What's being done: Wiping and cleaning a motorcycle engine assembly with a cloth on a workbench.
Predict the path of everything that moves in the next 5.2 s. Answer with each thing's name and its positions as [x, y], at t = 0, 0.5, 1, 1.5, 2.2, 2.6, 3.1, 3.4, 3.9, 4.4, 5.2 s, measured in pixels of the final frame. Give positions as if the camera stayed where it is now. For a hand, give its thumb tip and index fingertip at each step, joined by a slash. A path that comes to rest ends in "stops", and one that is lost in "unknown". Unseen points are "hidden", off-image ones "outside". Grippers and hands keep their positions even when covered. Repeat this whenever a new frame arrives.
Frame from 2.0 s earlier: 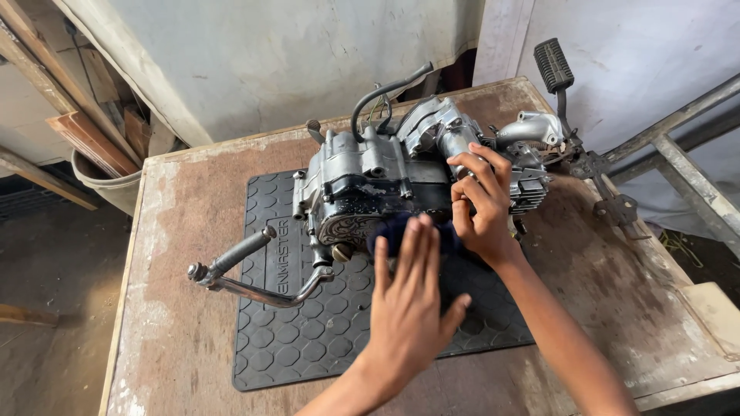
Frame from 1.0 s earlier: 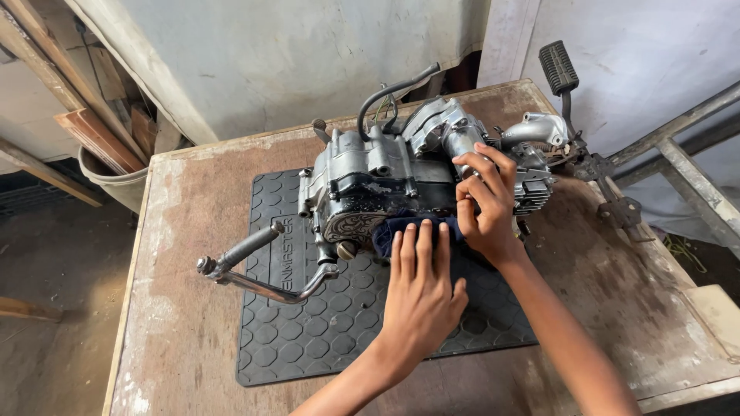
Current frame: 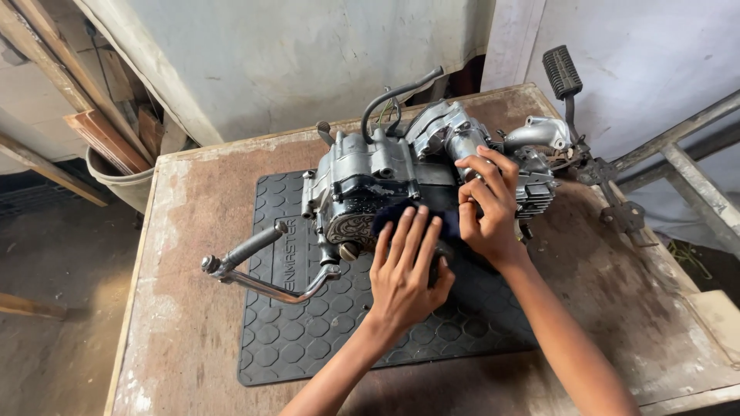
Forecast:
dark blue cloth: [412, 220] [411, 218] [409, 222] [406, 241] [411, 216] [413, 232] [415, 228] [412, 231] [414, 225] [420, 224] [421, 223]
left hand: [441, 257]/[438, 216] [435, 259]/[436, 220] [433, 264]/[439, 228] [426, 292]/[397, 247] [433, 269]/[440, 221] [423, 283]/[412, 233] [426, 277]/[418, 228] [419, 273]/[411, 232] [425, 267]/[426, 226] [425, 264]/[432, 225] [436, 271]/[436, 227]
right hand: [472, 194]/[462, 203] [460, 213]/[465, 211] [457, 214]/[464, 213] [459, 212]/[468, 215] stops

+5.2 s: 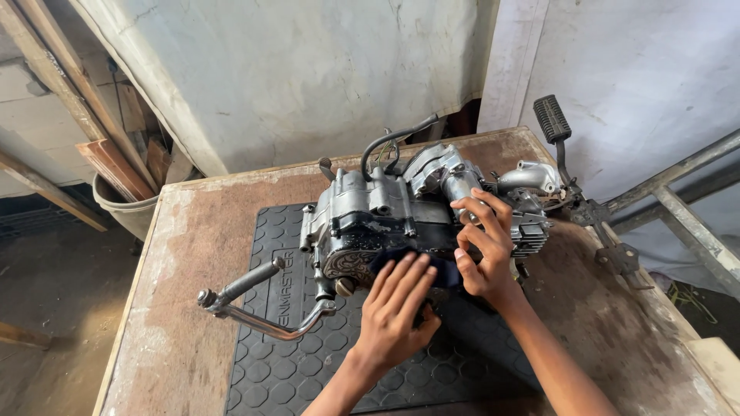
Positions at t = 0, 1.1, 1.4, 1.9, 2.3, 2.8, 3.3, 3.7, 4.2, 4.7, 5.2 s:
dark blue cloth: [419, 263] [411, 259] [413, 262] [418, 258] [414, 261] [427, 264] [430, 266] [421, 264] [416, 262] [421, 271] [401, 274]
left hand: [434, 312]/[433, 268] [432, 311]/[443, 273] [433, 314]/[425, 260] [435, 313]/[451, 270] [423, 321]/[433, 264] [346, 278]/[318, 245] [363, 287]/[316, 247] [375, 290]/[317, 245] [390, 289]/[315, 245] [396, 298]/[316, 244] [399, 309]/[314, 246]
right hand: [454, 250]/[462, 256] [455, 251]/[463, 257] [457, 251]/[464, 258] [456, 253]/[465, 256] [458, 259]/[451, 239] [440, 327]/[424, 278] [442, 319]/[425, 279] [429, 328]/[416, 280] [431, 315]/[412, 278] [432, 319]/[415, 287] [417, 319]/[396, 292]

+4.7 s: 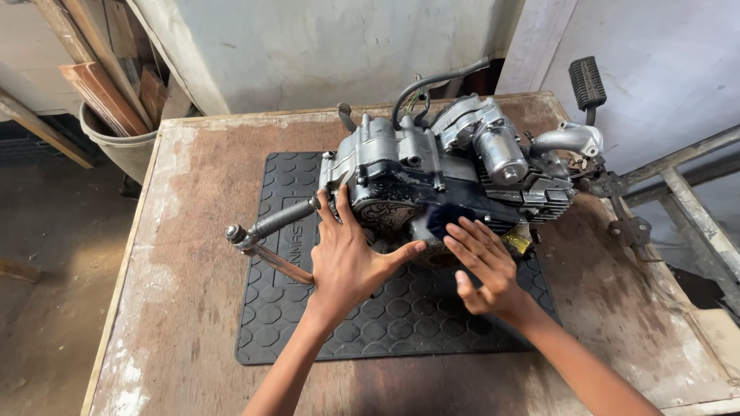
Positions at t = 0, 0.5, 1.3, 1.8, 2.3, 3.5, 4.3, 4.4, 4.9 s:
dark blue cloth: [449, 222] [430, 223] [465, 223] [474, 224] [472, 207] [464, 220] [462, 229] [469, 228] [464, 232]
right hand: [457, 270]/[441, 238] [444, 268]/[423, 240] [460, 278]/[456, 241] [475, 272]/[466, 239] [465, 276]/[472, 220] [436, 290]/[440, 238] [428, 292]/[439, 232] [443, 260]/[460, 205] [439, 247]/[469, 196]

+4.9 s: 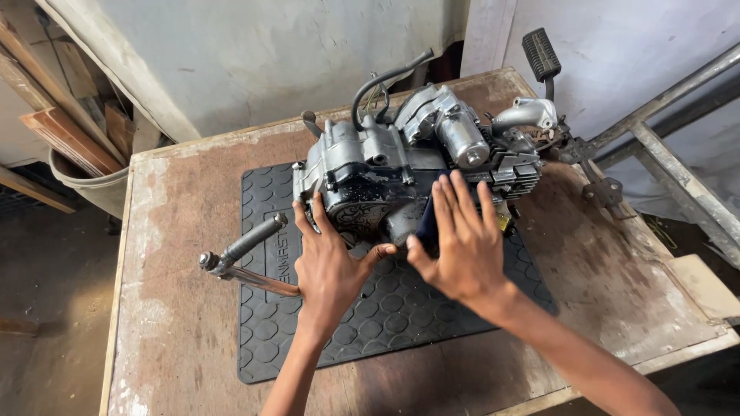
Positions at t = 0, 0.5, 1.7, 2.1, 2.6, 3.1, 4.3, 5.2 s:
dark blue cloth: [434, 220] [430, 218] [424, 232] [421, 236] [416, 236] [424, 223] [421, 227] [464, 207]
right hand: [411, 238]/[433, 184] [393, 263]/[426, 205] [399, 279]/[426, 213] [397, 281]/[422, 216] [405, 285]/[416, 221] [410, 257]/[429, 195] [422, 262]/[427, 200] [416, 249]/[436, 198]

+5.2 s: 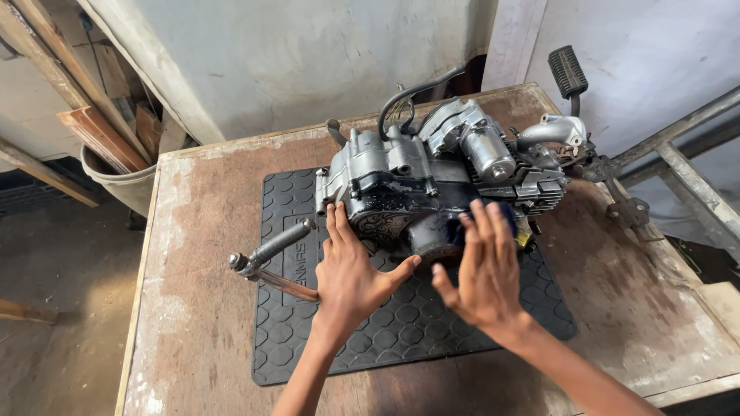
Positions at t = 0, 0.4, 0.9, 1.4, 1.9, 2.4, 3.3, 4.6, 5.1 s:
dark blue cloth: [488, 223] [467, 227] [460, 224] [465, 228] [449, 226] [447, 224] [455, 227] [468, 217] [467, 223]
right hand: [435, 261]/[460, 211] [413, 269]/[433, 218] [416, 265]/[429, 215] [418, 268]/[438, 219] [398, 275]/[415, 225] [407, 268]/[405, 237] [408, 265]/[426, 228] [413, 263]/[440, 216] [415, 264]/[436, 219]

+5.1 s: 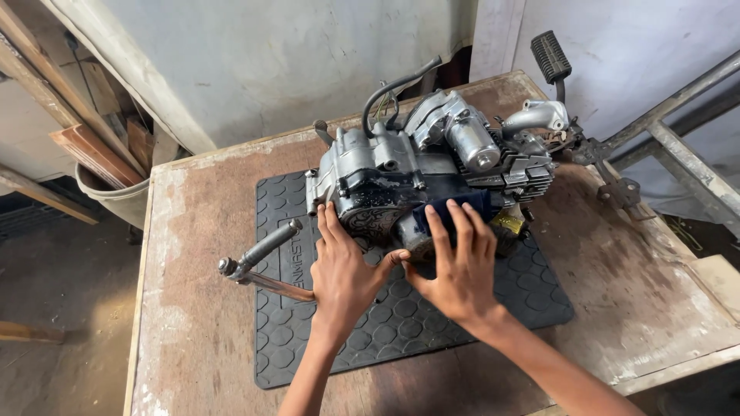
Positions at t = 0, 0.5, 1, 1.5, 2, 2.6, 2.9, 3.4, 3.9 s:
dark blue cloth: [456, 210] [451, 209] [452, 197] [446, 202] [440, 197] [444, 212] [440, 204] [440, 206] [459, 198]
left hand: [409, 255]/[328, 207] [407, 253]/[329, 206] [402, 254]/[327, 204] [404, 256]/[328, 204] [404, 253]/[327, 201] [385, 251]/[326, 203] [379, 253]/[329, 203] [379, 251]/[329, 203] [376, 248]/[327, 205]
right hand: [408, 255]/[425, 209] [407, 255]/[427, 210] [418, 244]/[428, 198] [422, 238]/[414, 207] [417, 228]/[409, 205] [402, 272]/[407, 219] [418, 270]/[408, 213] [428, 265]/[411, 225] [439, 239]/[435, 197]

